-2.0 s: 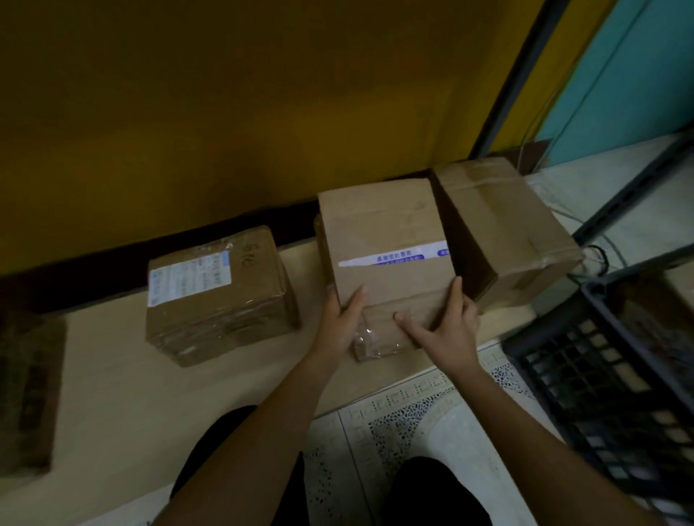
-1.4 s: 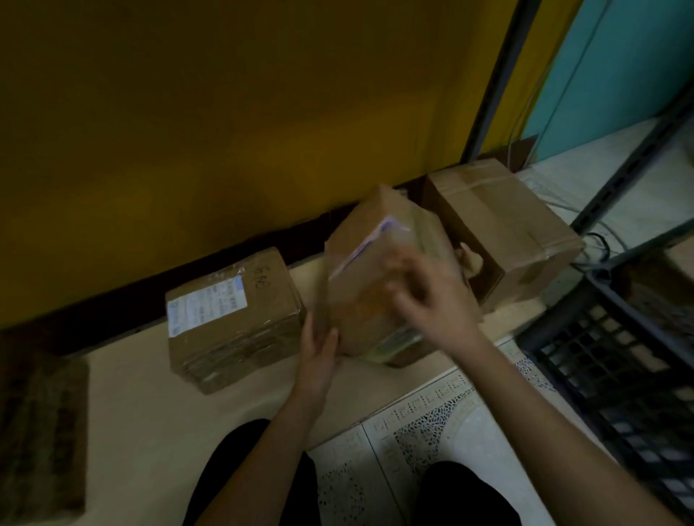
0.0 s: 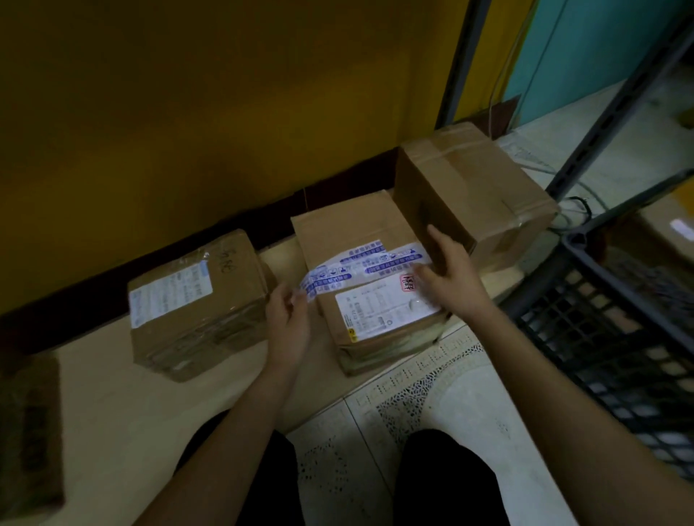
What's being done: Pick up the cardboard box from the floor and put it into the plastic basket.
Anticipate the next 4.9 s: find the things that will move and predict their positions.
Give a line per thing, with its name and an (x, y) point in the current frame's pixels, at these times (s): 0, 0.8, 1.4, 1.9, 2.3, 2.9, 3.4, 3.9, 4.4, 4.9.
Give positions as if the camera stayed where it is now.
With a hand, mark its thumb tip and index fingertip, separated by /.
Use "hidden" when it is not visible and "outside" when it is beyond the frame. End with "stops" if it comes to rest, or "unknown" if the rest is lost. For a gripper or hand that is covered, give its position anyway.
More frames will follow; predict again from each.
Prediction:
cardboard box with purple-printed tape: (369, 280) (354, 240) outside outside outside outside stops
cardboard box with clear tape and green print: (475, 195) (475, 195) (475, 195) (475, 195) (475, 195) (474, 190) (376, 232) (364, 233) (374, 248) (378, 255)
left hand: (299, 290)/(290, 280) (289, 273)/(252, 232) outside outside outside (490, 256)/(499, 200) (301, 270)/(302, 252) (330, 278)/(314, 259) (342, 239)/(322, 233) (355, 286)/(344, 263)
right hand: (416, 264)/(427, 227) (420, 267)/(419, 211) outside outside outside (549, 252)/(560, 222) (393, 275)/(403, 273) (414, 236)/(423, 243) (413, 234)/(442, 201) (421, 280)/(432, 250)

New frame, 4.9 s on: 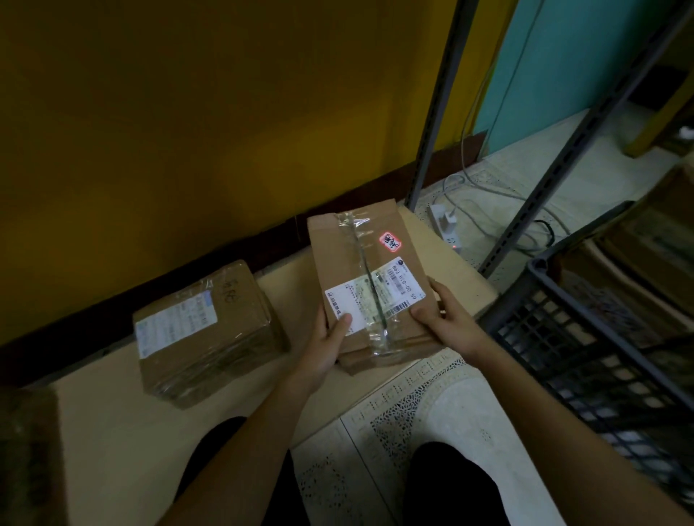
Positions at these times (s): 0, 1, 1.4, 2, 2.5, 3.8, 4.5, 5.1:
cardboard box with clear tape and green print: (372, 284) outside outside outside outside outside outside outside

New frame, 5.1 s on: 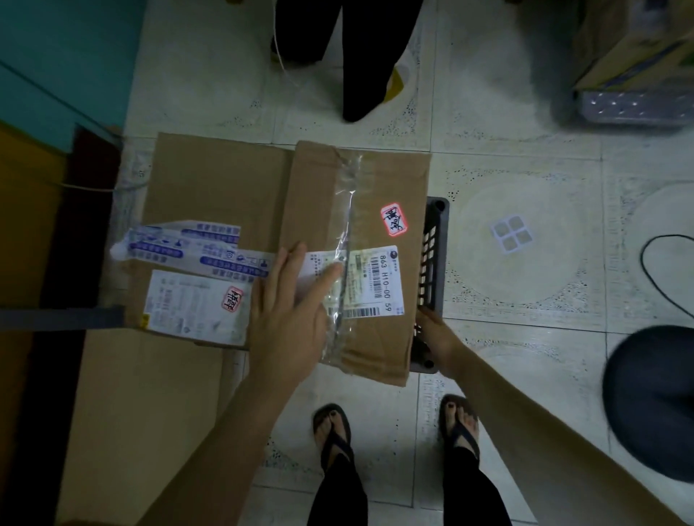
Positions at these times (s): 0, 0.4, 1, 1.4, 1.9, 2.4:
cardboard box with clear tape and green print: (352, 260) (348, 240) (352, 244) (339, 252) (323, 252) (324, 255)
left hand: (312, 302)/(330, 264) (345, 288)/(331, 248) (343, 290)/(333, 249) (341, 313)/(315, 281) (307, 317)/(274, 266) (292, 323)/(262, 273)
right hand: (403, 306)/(399, 309) (412, 283)/(378, 288) (420, 280)/(426, 258) (385, 310)/(407, 239) (357, 318)/(368, 273) (352, 305)/(377, 246)

